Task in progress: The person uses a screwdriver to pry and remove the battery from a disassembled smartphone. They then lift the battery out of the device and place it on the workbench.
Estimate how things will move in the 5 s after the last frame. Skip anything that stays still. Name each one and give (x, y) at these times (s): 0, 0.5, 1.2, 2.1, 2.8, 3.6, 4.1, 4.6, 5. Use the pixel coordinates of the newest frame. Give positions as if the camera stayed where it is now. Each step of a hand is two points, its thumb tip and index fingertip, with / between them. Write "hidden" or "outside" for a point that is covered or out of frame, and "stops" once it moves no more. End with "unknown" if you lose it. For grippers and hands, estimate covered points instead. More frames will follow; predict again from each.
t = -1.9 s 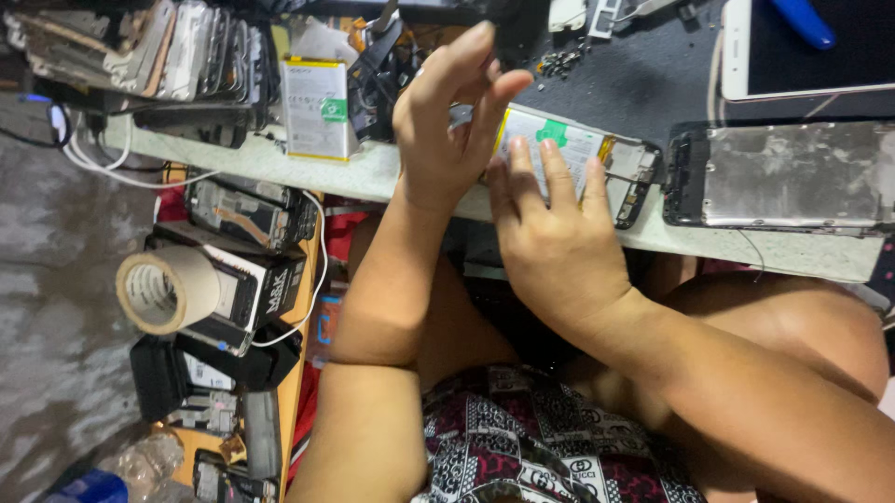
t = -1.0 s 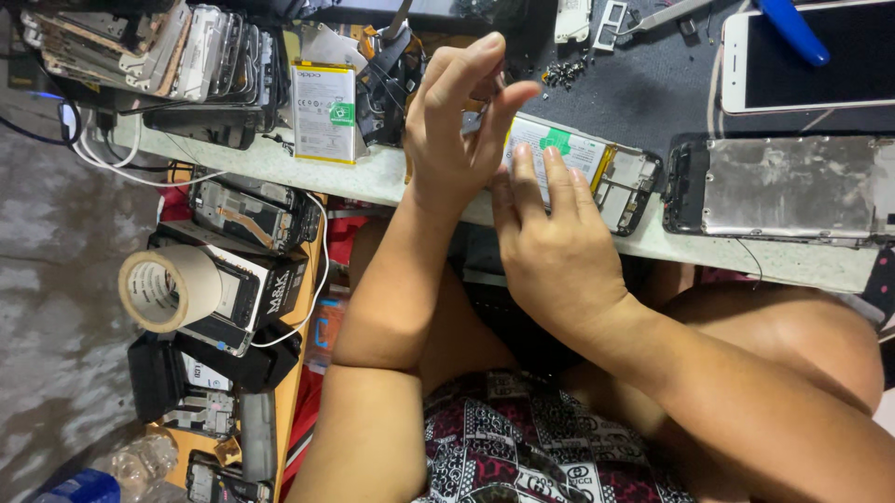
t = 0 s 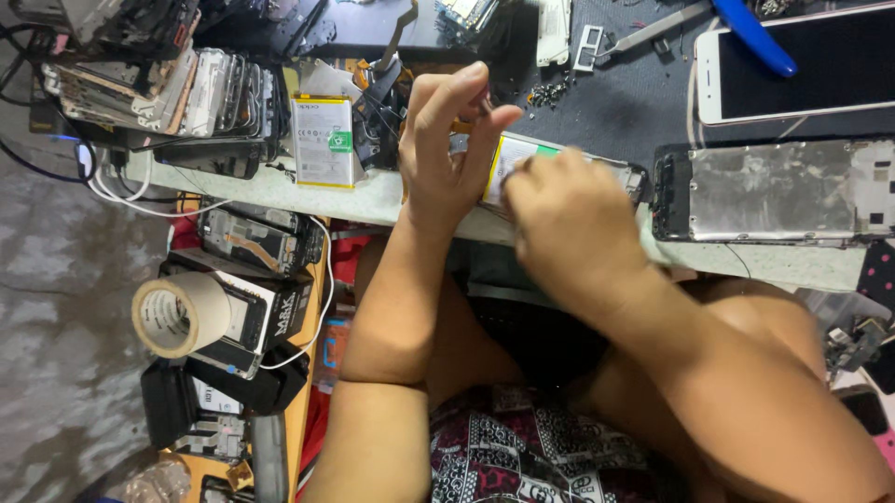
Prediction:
red-capped precision screwdriver: (487, 105) (479, 111) (477, 109) (482, 112) (473, 108) (436, 99) (447, 97) (466, 95) (473, 93)
opened smartphone with yellow-edged battery: (543, 183) (535, 185) (530, 187) stops
left hand: (513, 107)/(471, 66) (499, 112)/(468, 75) (495, 111)/(461, 78) (487, 112)/(470, 78) (486, 113)/(451, 77) (464, 104)/(406, 69) (471, 101)/(419, 65) (480, 101)/(449, 60) (483, 101)/(461, 59)
right hand: (523, 210)/(521, 200) (512, 167)/(519, 136) (514, 168)/(522, 142) (514, 171)/(525, 142) (513, 141)/(514, 133) (492, 134)/(502, 133) (493, 134)/(508, 129) (490, 128)/(513, 124) (495, 131)/(515, 123)

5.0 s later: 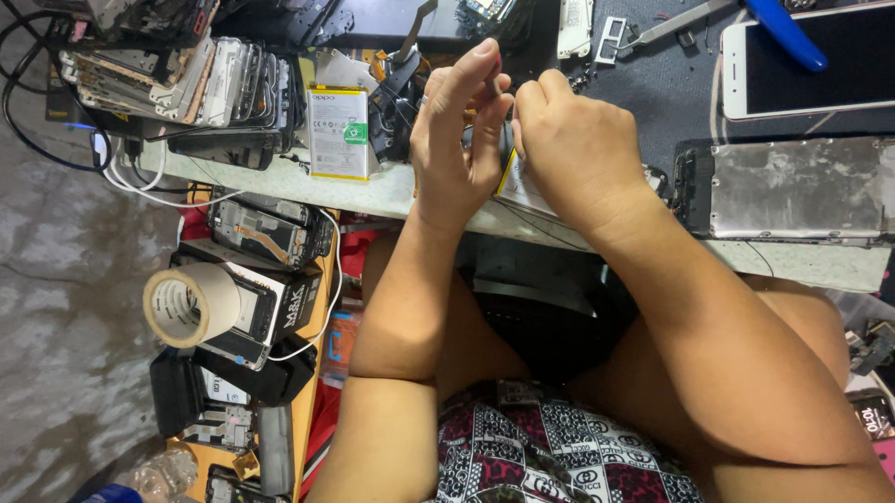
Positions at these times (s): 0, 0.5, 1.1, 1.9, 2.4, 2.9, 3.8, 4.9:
red-capped precision screwdriver: (496, 84) (486, 91) (482, 91) (483, 91) (485, 93) (485, 90) (456, 95) (447, 100)
left hand: (506, 92)/(487, 48) (513, 104)/(471, 67) (505, 92)/(471, 57) (496, 89)/(467, 52) (504, 94)/(469, 58) (502, 94)/(469, 54) (481, 95)/(418, 64) (474, 107)/(409, 76)
right hand: (514, 124)/(535, 116) (548, 79)/(566, 79) (510, 207)/(526, 131) (512, 205)/(515, 129) (512, 207)/(517, 128) (513, 207)/(520, 128) (511, 135)/(515, 115) (519, 87)/(549, 89)

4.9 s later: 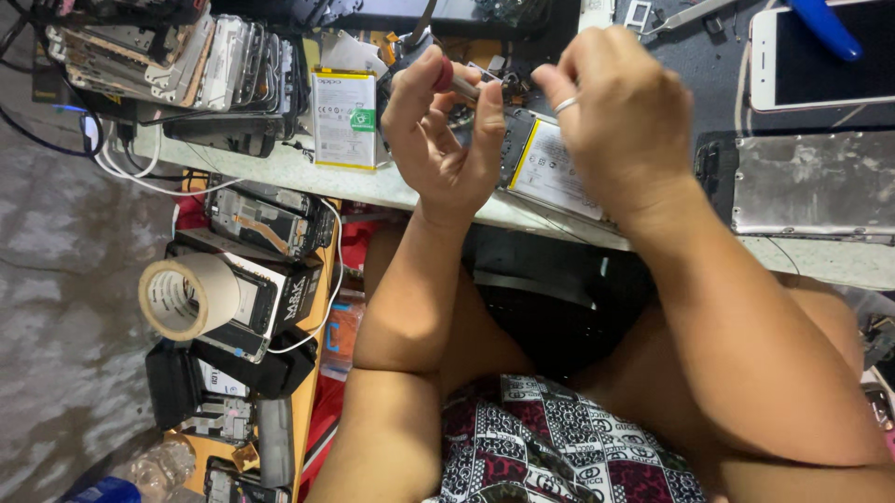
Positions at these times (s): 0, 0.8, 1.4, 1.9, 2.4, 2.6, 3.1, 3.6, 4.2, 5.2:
red-capped precision screwdriver: (464, 87) (488, 91) (500, 91) (514, 91) (488, 89) (493, 106) (496, 111) (529, 115) (496, 110) (453, 109)
opened smartphone with yellow-edged battery: (561, 169) (576, 165) (570, 157) (569, 147) stops
left hand: (492, 94)/(426, 59) (513, 93)/(467, 57) (524, 99)/(473, 63) (530, 100)/(491, 59) (516, 109)/(442, 65) (519, 115)/(450, 79) (522, 117)/(463, 73) (549, 119)/(522, 85) (523, 118)/(461, 86) (486, 100)/(399, 95)
right hand: (539, 73)/(570, 77) (554, 200)/(576, 121) (553, 201)/(570, 116) (557, 201)/(567, 110) (561, 199)/(568, 111) (562, 200)/(572, 115) (560, 201)/(570, 114) (560, 200)/(568, 112) (561, 202)/(571, 117) (563, 201)/(573, 118)

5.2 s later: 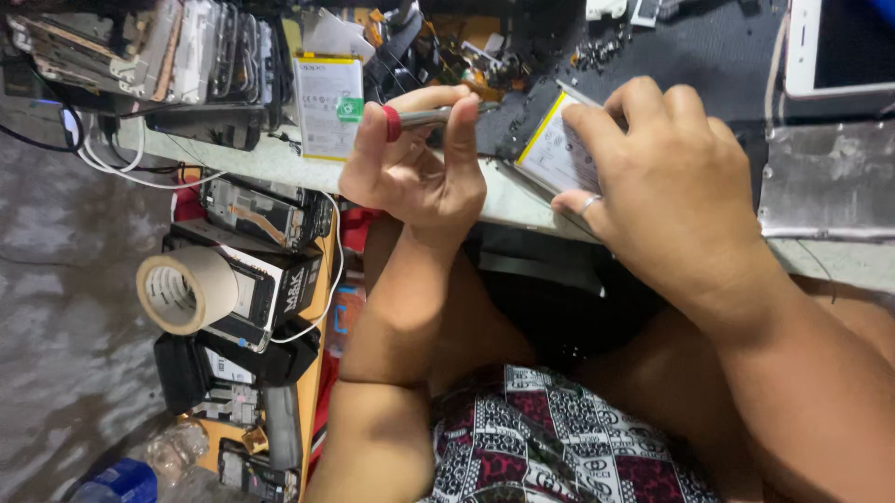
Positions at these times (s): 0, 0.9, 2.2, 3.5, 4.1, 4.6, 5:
red-capped precision screwdriver: (431, 116) (480, 104) (515, 99) (511, 87) (507, 75) (520, 65) (520, 83)
left hand: (471, 101)/(365, 108) (510, 110)/(453, 67) (543, 93)/(496, 69) (524, 85)/(493, 49) (538, 89)/(490, 42) (521, 90)/(503, 31) (548, 90)/(504, 40)

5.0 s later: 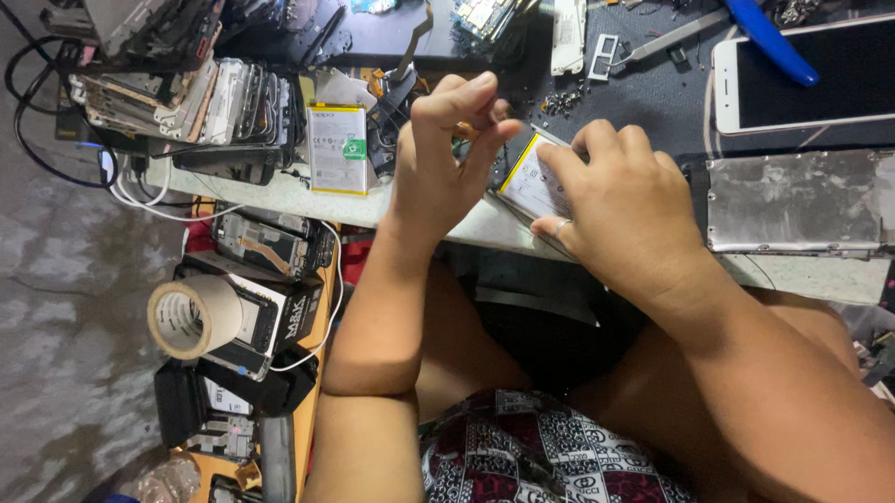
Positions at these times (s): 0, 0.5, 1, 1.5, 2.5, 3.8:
red-capped precision screwdriver: (492, 117) (503, 105) (490, 109) (472, 110) (479, 125) (447, 106)
left hand: (517, 124)/(477, 83) (509, 127)/(486, 87) (513, 115)/(481, 63) (483, 111)/(448, 72) (499, 120)/(471, 95) (472, 115)/(413, 78)
right hand: (538, 231)/(544, 151) (544, 232)/(547, 156) (535, 230)/(540, 152) (520, 192)/(543, 146) (520, 168)/(516, 147) (521, 163)/(514, 145)

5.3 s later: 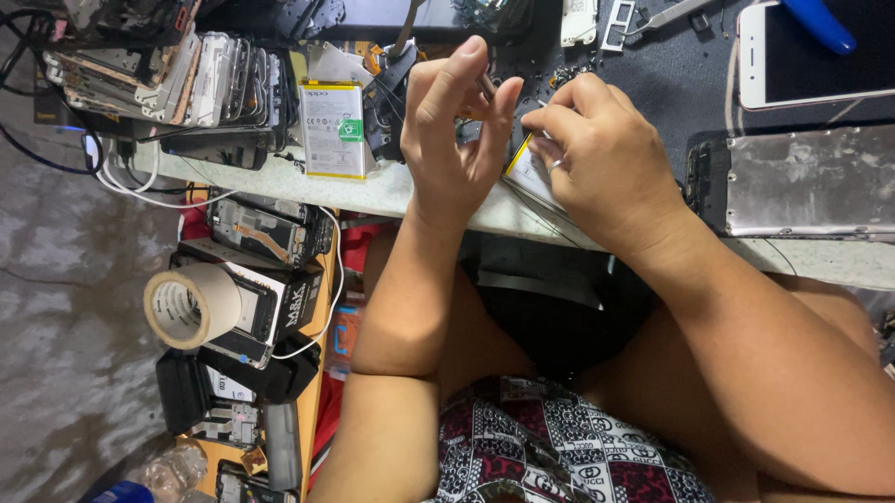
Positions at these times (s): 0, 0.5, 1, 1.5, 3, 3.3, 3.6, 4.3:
red-capped precision screwdriver: (488, 87) (489, 78) (485, 95) (490, 95) (466, 91) (474, 90) (480, 93) (450, 111)
left hand: (516, 81)/(472, 44) (508, 92)/(470, 47) (517, 94)/(470, 53) (514, 93)/(473, 61) (495, 90)/(435, 58) (500, 84)/(446, 50) (510, 86)/(465, 56) (477, 120)/(418, 80)

